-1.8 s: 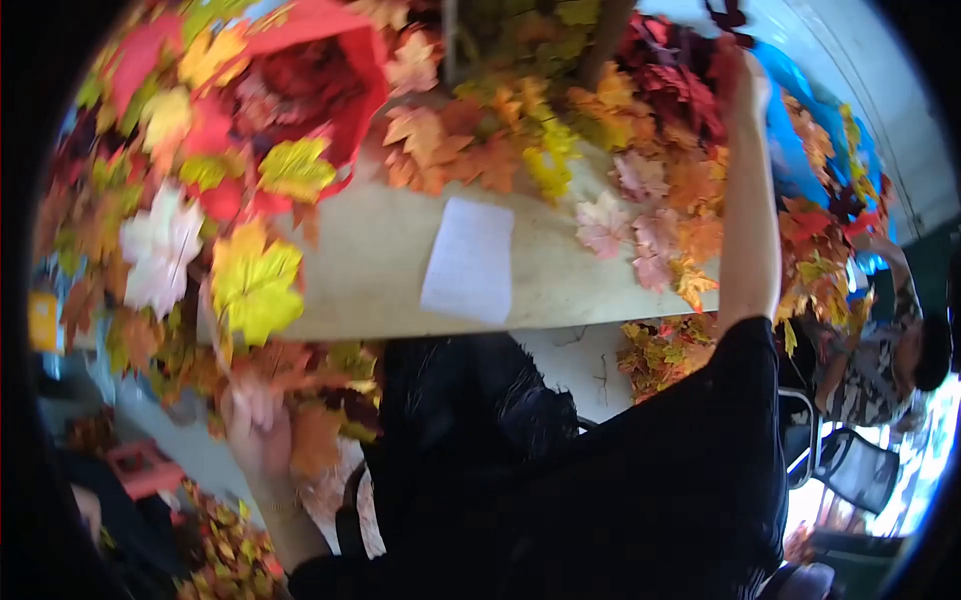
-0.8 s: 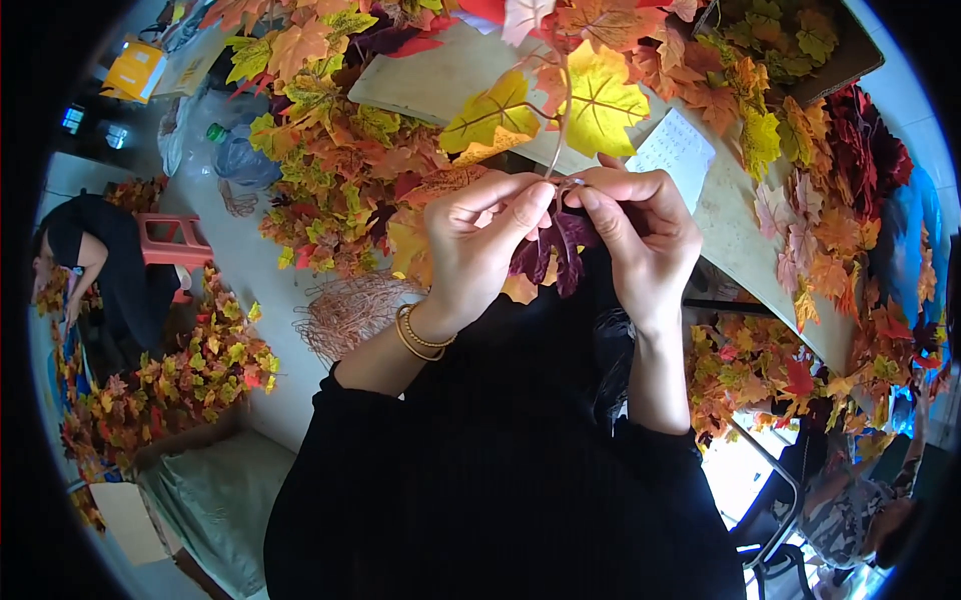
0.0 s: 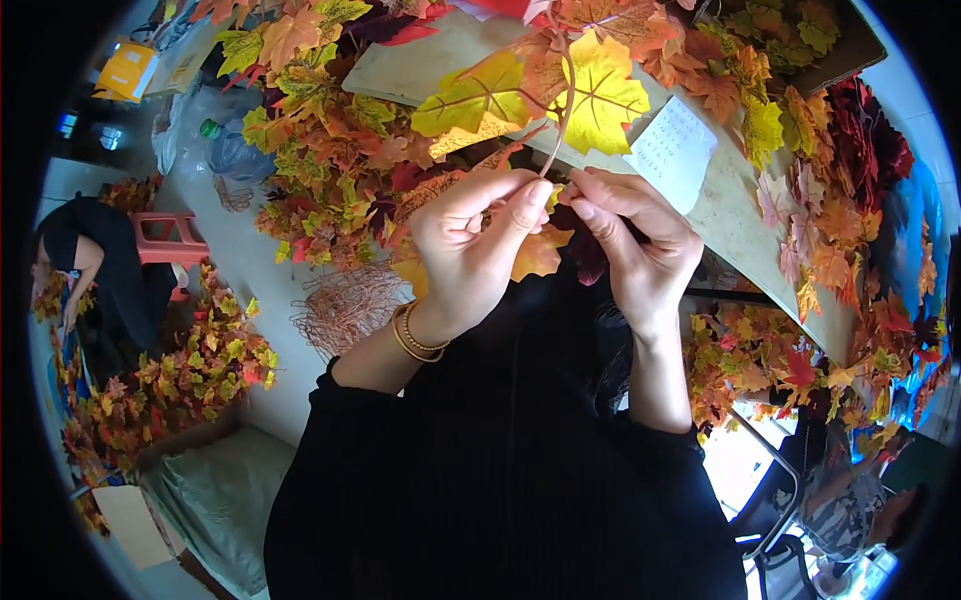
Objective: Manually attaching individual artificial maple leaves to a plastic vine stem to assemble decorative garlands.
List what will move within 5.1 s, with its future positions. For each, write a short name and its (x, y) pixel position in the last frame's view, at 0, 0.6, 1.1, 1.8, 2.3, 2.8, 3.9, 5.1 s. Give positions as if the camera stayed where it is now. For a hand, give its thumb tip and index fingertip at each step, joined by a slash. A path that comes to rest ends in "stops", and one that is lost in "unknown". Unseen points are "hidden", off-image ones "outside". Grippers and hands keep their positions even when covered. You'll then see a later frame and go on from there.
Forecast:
maple leaf garland vine: (559, 127) (568, 128) (576, 129) (595, 145) (556, 151) (585, 138) (578, 108) (564, 102)
maroon and red leaf sprig: (587, 255) (595, 250) (605, 251) (627, 219) (640, 199) (572, 245) (597, 162) (592, 169)
pink black-speckled leaf sprig: (435, 192) (430, 191) (432, 191) hidden hidden hidden (450, 267) (484, 262)
large orange two-leaf sprig: hidden hidden hidden hidden hidden hidden (503, 282) (537, 219)
left hand: (534, 190)/(537, 178) (539, 195)/(539, 183) (543, 194)/(542, 189) (543, 201)/(551, 210) (512, 211)/(517, 212) (511, 176)/(511, 180) (473, 167)/(474, 180) (486, 146)/(499, 156)
right hand: (584, 206)/(581, 182) (579, 209)/(576, 187) (579, 209)/(577, 185) (583, 207)/(580, 193) (543, 226)/(543, 208) (560, 195)/(554, 189) (723, 203)/(729, 177) unknown

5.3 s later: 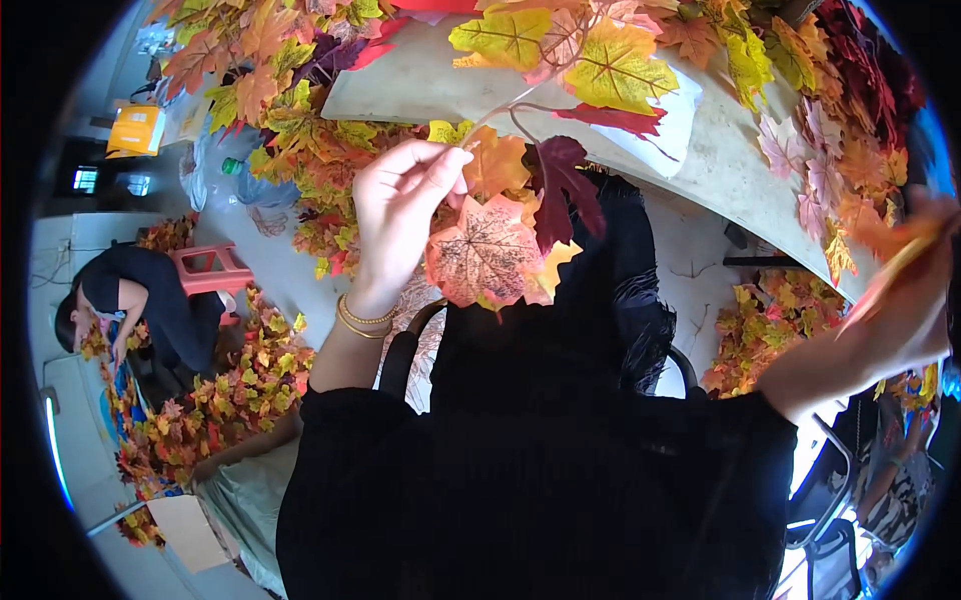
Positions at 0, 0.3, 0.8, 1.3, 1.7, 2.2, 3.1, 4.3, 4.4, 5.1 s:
maple leaf garland vine: (526, 93) (550, 100) (530, 117) (524, 121) (526, 125) (490, 129) (515, 118) (512, 113) (510, 113) (429, 111)
maroon and red leaf sprig: (574, 157) (603, 131) (588, 135) (583, 139) (582, 144) (549, 145) (582, 132) (580, 130) (578, 130) (473, 138)
yellow-orange red-tipped leaf sprig: (893, 255) (536, 255) (534, 264) (534, 264) (535, 267) (491, 278) (506, 270) hidden hidden hidden
pink black-speckled leaf sprig: (486, 252) (477, 267) (459, 287) (451, 297) (449, 297) (424, 302) (446, 301) (448, 274) (442, 275) (414, 258)
large orange two-leaf sprig: (499, 172) (489, 161) (465, 178) (462, 180) (460, 181) hidden hidden (424, 170) (419, 168) (386, 253)
left hand: (455, 159)/(466, 159) (464, 171)/(469, 176) (457, 195)/(458, 204) (455, 202)/(454, 216) (451, 205)/(451, 218) (409, 216)/(412, 228) (432, 204)/(440, 216) (430, 206)/(448, 195) (427, 206)/(444, 196) (376, 222)/(391, 212)
right hand: (913, 241)/(913, 210) (517, 195)/(521, 174) (513, 206)/(508, 187) (510, 212)/(504, 194) (508, 217)/(503, 199) (448, 223)/(444, 210) (465, 214)/(460, 199) (483, 186)/(476, 180) (478, 186)/(471, 180) (406, 182)/(401, 174)

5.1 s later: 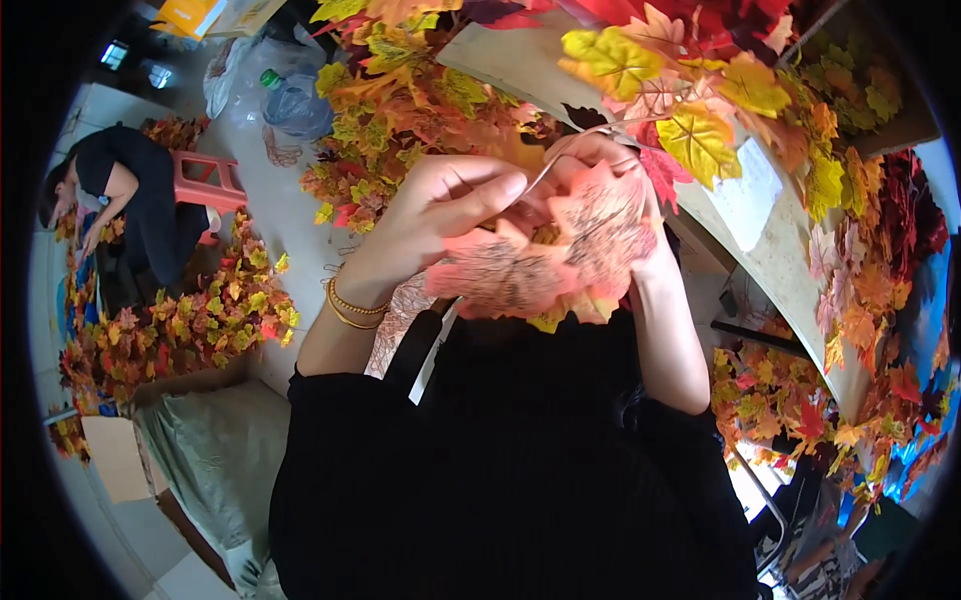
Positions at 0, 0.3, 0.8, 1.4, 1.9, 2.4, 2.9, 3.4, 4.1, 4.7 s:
maple leaf garland vine: (623, 120) (578, 103) (625, 110) (563, 113) (640, 131) (633, 140) (643, 124) (631, 112) (616, 151) (624, 175)
maroon and red leaf sprig: (658, 168) (612, 133) (579, 150) (547, 169) (646, 206) (653, 207) hidden hidden (621, 204) (637, 222)
yellow-orange red-tipped leaf sprig: hidden hidden hidden hidden hidden hidden (522, 244) (534, 221) (566, 227) (578, 243)
pink black-speckled leaf sprig: (548, 252) (529, 178) (522, 163) (433, 84) (495, 122) (537, 150) (595, 237) (649, 183) (718, 37) hidden
large orange two-leaf sprig: (516, 235) (486, 263) (480, 238) (492, 246) (502, 253) (505, 263) hidden hidden (503, 243) (500, 250)
left hand: (522, 199)/(535, 195) (463, 185)/(474, 177) (465, 159)/(470, 151) (383, 172)/(388, 169) (487, 160)/(487, 154) (498, 173)/(492, 179) (483, 126)/(479, 175) (476, 135)/(489, 159) (473, 156)/(481, 181) (497, 158)/(501, 180)
right hand: (564, 172)/(556, 161) (540, 152)/(516, 126) (587, 172)/(590, 158) (427, 211)/(425, 188) (539, 177)/(544, 158) (536, 206)/(541, 186) (632, 162)/(600, 197) (712, 147)/(680, 136) (724, 29)/(697, 11) (846, 161)/(851, 175)

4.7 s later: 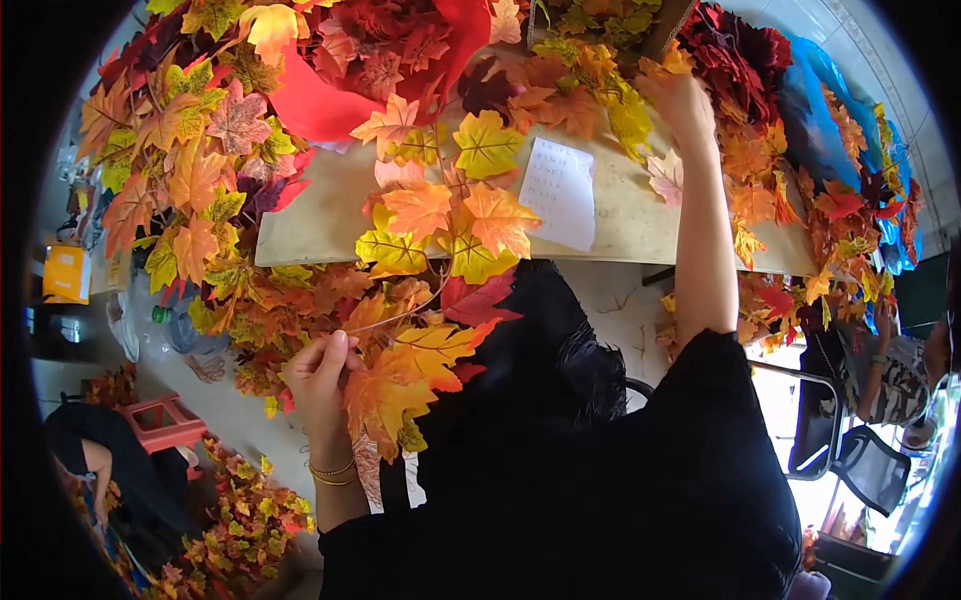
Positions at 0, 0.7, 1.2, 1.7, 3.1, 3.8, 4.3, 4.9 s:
maple leaf garland vine: (438, 270) (440, 277) (422, 251) (408, 263) (408, 265) (411, 269) (337, 280) (344, 333)
maroon and red leaf sprig: (475, 300) (487, 295) (490, 290) (479, 301) (478, 309) (486, 312) (418, 352) hidden
yellow-green leaf sprig: (668, 67) (700, 70) (418, 387) (430, 393) (435, 398) (428, 395) (360, 330) (290, 377)
large orange two-leaf sprig: (384, 397) (390, 381) (395, 366) (411, 353) (420, 353) (417, 358) (374, 332) (272, 294)
left hand: (335, 332)/(352, 344) (343, 336)/(350, 342) (345, 363)/(349, 354) (352, 363)/(355, 351) (369, 364)/(370, 356) (365, 361)/(364, 356) (334, 369)/(334, 354) (293, 358)/(311, 354)
right hand: (640, 78)/(655, 84) (707, 46)/(704, 52) (389, 351)/(383, 342) (399, 360)/(389, 350) (398, 366)/(389, 354) (391, 363)/(384, 351) (309, 328)/(297, 337) (301, 346)/(290, 332)

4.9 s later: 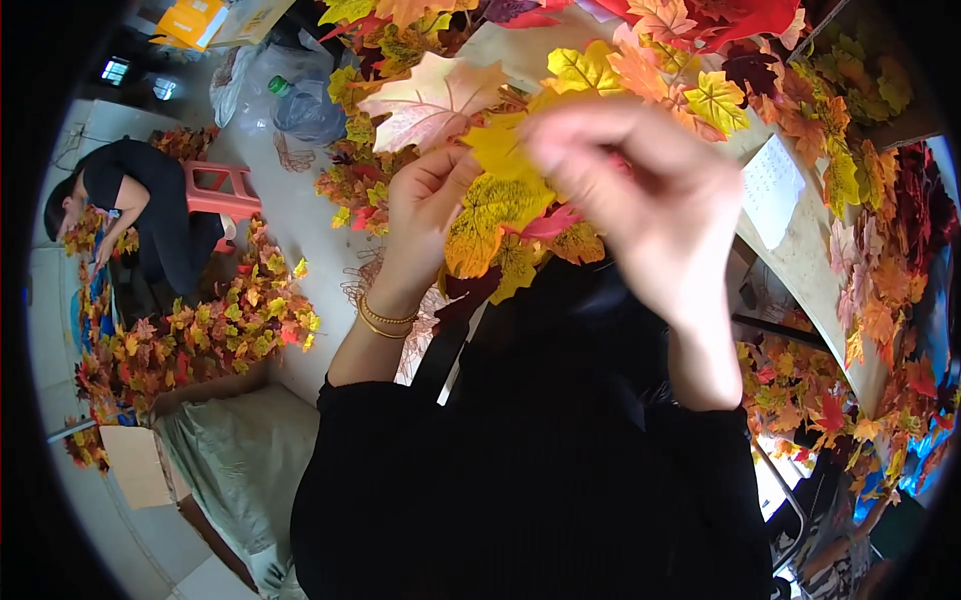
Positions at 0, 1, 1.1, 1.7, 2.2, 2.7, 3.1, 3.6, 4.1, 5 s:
maple leaf garland vine: (548, 165) (635, 110) (637, 108) (617, 138) (600, 142) (616, 147) (611, 145) (597, 152) (622, 162) (680, 160)
maroon and red leaf sprig: hidden hidden hidden (668, 209) (607, 204) (601, 217) (598, 215) (589, 210) (628, 229) (712, 246)
yellow-green leaf sprig: (508, 157) hidden hidden (460, 297) (496, 127) (500, 124) (506, 115) (495, 112) (533, 115) (668, 158)
large orange two-leaf sprig: (435, 102) (580, 245) (570, 237) (555, 180) (774, 192) (755, 221) (871, 238) (863, 243) (863, 243) hidden
orange red-tipped leaf sprig: hidden hidden hidden hidden hidden hidden hidden hidden (944, 322) (621, 310)
left hand: (473, 155)/(492, 165) (528, 253)/(524, 224) (529, 257)/(527, 231) (463, 209)/(483, 220) (449, 153)/(478, 161) (466, 148)/(491, 160) (466, 142)/(494, 151) (471, 145)/(485, 140) (497, 145)/(521, 161) (576, 193)/(577, 191)
right hand: (553, 133)/(548, 112) (586, 263)/(571, 209) (574, 267)/(566, 222) (580, 237)/(575, 266) (814, 218)/(806, 188) (804, 252)/(794, 227) (877, 251)/(873, 253) (902, 329)/(905, 334) (945, 327)/(945, 338) (606, 246)/(612, 221)

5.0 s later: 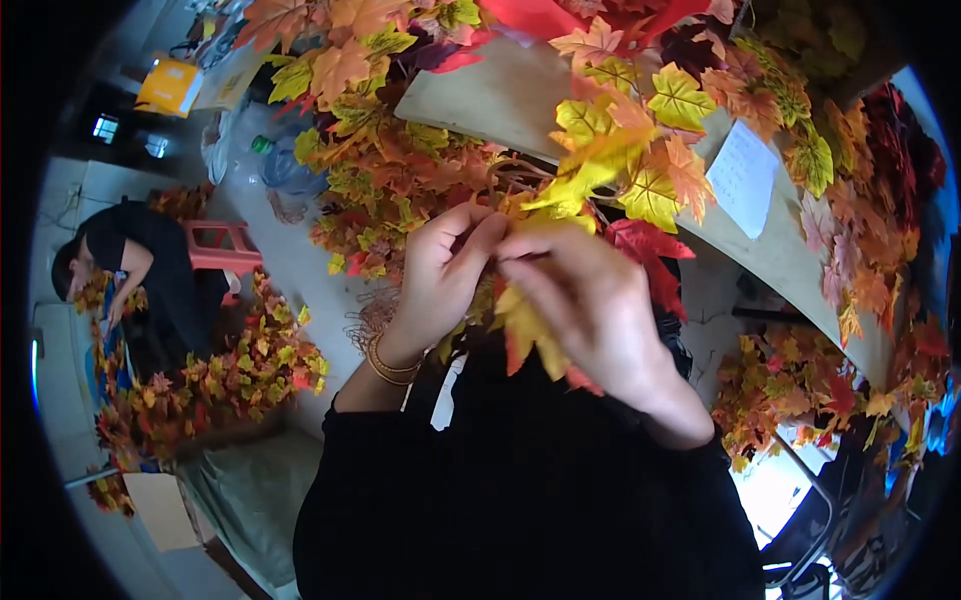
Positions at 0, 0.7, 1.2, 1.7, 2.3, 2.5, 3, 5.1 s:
maple leaf garland vine: (601, 172) (571, 169) (566, 174) (565, 178) (583, 187) (587, 189) (589, 195) (600, 206)
yellow-green leaf sprig: (589, 172) (642, 181) (651, 214) (654, 230) (624, 222) (644, 217) (663, 233) (726, 205)
orange red-tipped leaf sprig: (538, 333) (587, 301) (592, 303) (591, 306) (583, 309) (589, 310) (587, 328) (598, 156)
left hand: (500, 226)/(505, 223) (513, 238)/(515, 234) (506, 250)/(506, 252) (512, 255)/(508, 256) (519, 262)/(521, 260) (521, 259)/(532, 264) (530, 269)/(523, 281) (535, 263)/(528, 266)
right hand: (515, 275)/(516, 251) (565, 237)/(561, 214) (564, 254)/(557, 233) (559, 260)/(554, 244) (554, 266)/(549, 247) (562, 264)/(558, 248) (559, 276)/(552, 256) (639, 300)/(649, 278)

